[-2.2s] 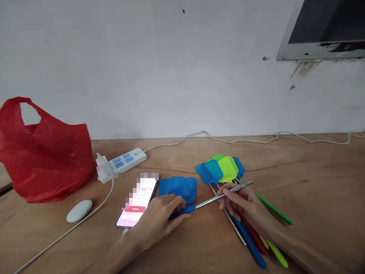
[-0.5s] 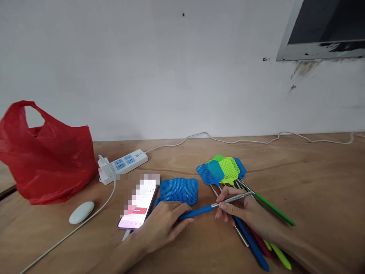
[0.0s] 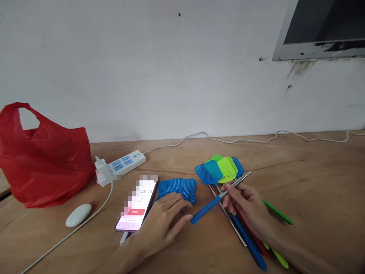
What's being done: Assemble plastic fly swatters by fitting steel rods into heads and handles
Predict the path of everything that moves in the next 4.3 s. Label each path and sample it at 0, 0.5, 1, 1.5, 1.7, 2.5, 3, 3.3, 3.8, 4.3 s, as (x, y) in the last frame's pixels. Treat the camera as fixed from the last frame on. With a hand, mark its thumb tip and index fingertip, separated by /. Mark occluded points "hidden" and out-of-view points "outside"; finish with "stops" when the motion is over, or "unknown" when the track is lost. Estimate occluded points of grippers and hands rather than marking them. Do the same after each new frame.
blue swatter handle: (205, 209) (222, 214) (220, 216) (222, 222) (222, 223) (234, 230) (252, 235) (254, 236) (256, 238) (257, 239)
steel telescopic rod: (235, 183) (232, 184) (230, 181) (227, 182) (226, 183) (225, 183) (215, 196) (210, 203) (209, 207) (209, 207)
blue mesh swatter head: (184, 190) (185, 193) (186, 199) (187, 206) (188, 206) (190, 212) (182, 193) (178, 186) (179, 187) (173, 186)
left hand: (189, 213)/(191, 211) (171, 205)/(183, 199) (179, 218)/(185, 198) (183, 225)/(181, 207) (185, 226)/(181, 205) (188, 240)/(183, 204) (185, 209)/(177, 185) (181, 197)/(171, 182) (181, 197)/(172, 183) (170, 184)/(167, 172)
right hand: (227, 184)/(224, 192) (220, 198)/(222, 206) (218, 195)/(219, 208) (216, 197)/(219, 212) (216, 197)/(219, 211) (219, 193)/(226, 212) (215, 203)/(209, 194) (214, 211)/(207, 206) (213, 213)/(205, 211) (213, 214)/(204, 215)

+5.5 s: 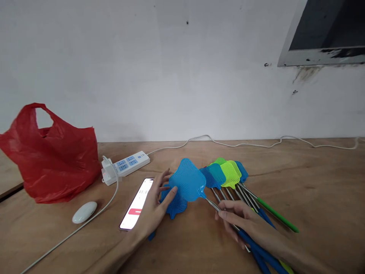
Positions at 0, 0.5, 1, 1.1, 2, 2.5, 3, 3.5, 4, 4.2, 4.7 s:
blue swatter handle: (263, 253) (236, 249) (186, 225) (184, 230) (181, 219) (175, 222) (166, 224) (162, 224) (175, 228) (182, 223) (185, 217)
steel telescopic rod: (219, 210) (229, 206) (212, 202) (210, 203) (205, 206) (201, 214) (204, 215) (203, 216) (205, 224) (207, 215) (209, 210)
blue mesh swatter head: (188, 180) (222, 167) (244, 177) (242, 178) (236, 191) (237, 192) (256, 191) (256, 195) (249, 207) (248, 196) (248, 192)
left hand: (174, 185)/(171, 170) (175, 185)/(175, 188) (196, 215)/(194, 222) (198, 221)/(194, 224) (193, 216)/(189, 223) (186, 225)/(185, 228) (180, 225)/(175, 233) (174, 227)/(172, 232) (185, 230)/(178, 238) (192, 223)/(188, 227) (195, 219)/(194, 221)
right hand: (216, 209)/(217, 222) (225, 189)/(219, 193) (224, 193)/(216, 192) (223, 196)/(215, 193) (229, 190)/(221, 179) (211, 208)/(214, 213) (232, 204)/(231, 210) (234, 205)/(232, 213) (224, 216)/(224, 227) unknown

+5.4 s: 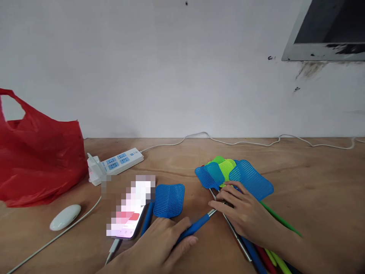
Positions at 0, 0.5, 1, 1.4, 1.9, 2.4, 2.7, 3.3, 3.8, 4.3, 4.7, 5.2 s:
blue swatter handle: (191, 230) (269, 250) (263, 254) stops
steel telescopic rod: (216, 209) (243, 203) (230, 210) stops
blue mesh swatter head: (251, 181) (222, 172) (214, 178) stops
blue swatter handle: (147, 218) (147, 218) (147, 218) (147, 218) (151, 253) (162, 244) (168, 238) (180, 229) (182, 230) (185, 234) (205, 248) (229, 219)
steel telescopic rod: (234, 231) (234, 231) (234, 231) (234, 231) (228, 230) (230, 227) (231, 226) (231, 207) (222, 204) (223, 215) (232, 207) (249, 194)
blue mesh swatter head: (169, 200) (169, 200) (169, 200) (171, 200) (176, 202) (188, 201) (188, 201) (188, 201) (188, 201) (188, 201) (188, 201) (186, 207)
left hand: (191, 237)/(190, 239) (177, 212)/(167, 226) (173, 207)/(166, 219) (163, 200)/(155, 210) (172, 214)/(163, 225) (167, 228)/(165, 238) (166, 242)/(166, 252) (176, 234)/(166, 242) (183, 234)/(172, 236) (186, 238)/(177, 239) (189, 239)/(185, 238) (185, 230)/(189, 222)
right hand: (227, 203)/(212, 205) (239, 191)/(241, 209) (233, 197)/(232, 212) (226, 208)/(220, 211) (221, 220)/(223, 224) (228, 217)/(228, 218) (230, 217)/(227, 214) (233, 184)/(228, 191) (233, 186)/(225, 190) (222, 212)/(216, 212) (229, 198)/(222, 205) (242, 198)/(234, 202)

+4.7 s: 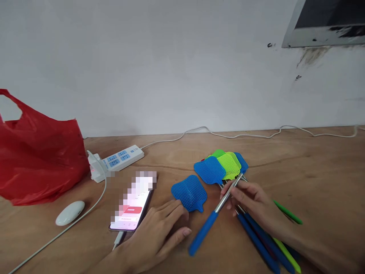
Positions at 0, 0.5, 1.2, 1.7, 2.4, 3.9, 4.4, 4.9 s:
blue swatter handle: (203, 233) (228, 205) (259, 238) (261, 230) (279, 243) (278, 250) (281, 256) (250, 244)
steel telescopic rod: (229, 193) (248, 180) (221, 183) (222, 186) (218, 215) (220, 216) (224, 211) (224, 195)
blue mesh swatter head: (189, 193) (187, 200) (188, 203) (185, 204) (181, 193) (179, 194) (185, 182) (206, 158)
left hand: (190, 229)/(186, 228) (186, 221)/(190, 213) (186, 223)/(179, 208) (184, 218)/(179, 195) (183, 211)/(176, 188) (174, 200)/(169, 174) (171, 193)/(164, 170) (177, 206)/(183, 192)
right hand: (229, 188)/(222, 195) (241, 188)/(233, 192) (226, 191)/(220, 197) (227, 191)/(219, 184) (224, 219)/(216, 219) (220, 219)/(209, 219) (219, 210)/(219, 214) (223, 198)/(216, 196)

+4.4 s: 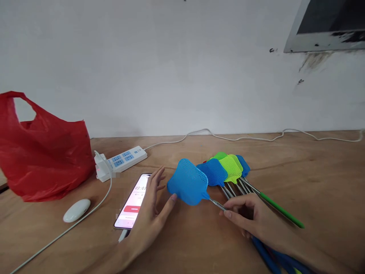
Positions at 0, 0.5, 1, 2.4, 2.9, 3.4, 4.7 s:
blue swatter handle: (282, 257) (252, 245) (237, 243) stops
steel telescopic rod: (226, 211) (226, 195) (214, 200) stops
blue mesh swatter head: (188, 182) (209, 160) (199, 172) stops
green swatter head with steel rod: (220, 155) (220, 155) (220, 155) (228, 145) (211, 159) (246, 169) (242, 190)
green swatter handle: (282, 210) (282, 210) (282, 210) (275, 225) (245, 240) (190, 215) (178, 214)
left hand: (174, 193)/(168, 170) (180, 206)/(185, 192) (181, 210)/(188, 201) (183, 213)/(188, 215) (183, 212)/(187, 214) (188, 214)/(186, 223) (185, 218)/(182, 221)
right hand: (221, 211)/(221, 215) (225, 199)/(218, 197) (229, 201)/(218, 195) (240, 176)/(241, 173) (230, 189)/(220, 190) (225, 211)/(212, 190) (218, 207)/(221, 208)

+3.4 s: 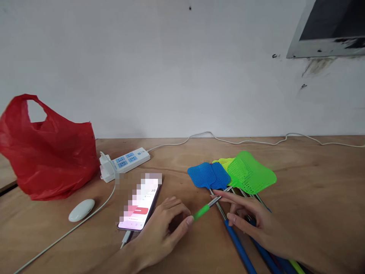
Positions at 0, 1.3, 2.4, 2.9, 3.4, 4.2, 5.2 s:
green swatter head with steel rod: (251, 173) (246, 194) (256, 187) (260, 192) (267, 195) (241, 195) (249, 170)
green swatter handle: (195, 218) (182, 217) (165, 228) (162, 226) (160, 231) (181, 228) (170, 210)
left hand: (192, 217)/(189, 226) (189, 221)/(186, 224) (180, 228)/(174, 238) (171, 230)/(167, 238) (170, 233)/(168, 241) (191, 229)/(187, 235) (170, 213)/(165, 226)
right hand: (229, 215)/(216, 193) (222, 210)/(224, 211) (240, 201)/(240, 210) (242, 208)/(241, 214) (246, 212)/(242, 222) (226, 215)/(218, 211) (247, 201)/(230, 202)

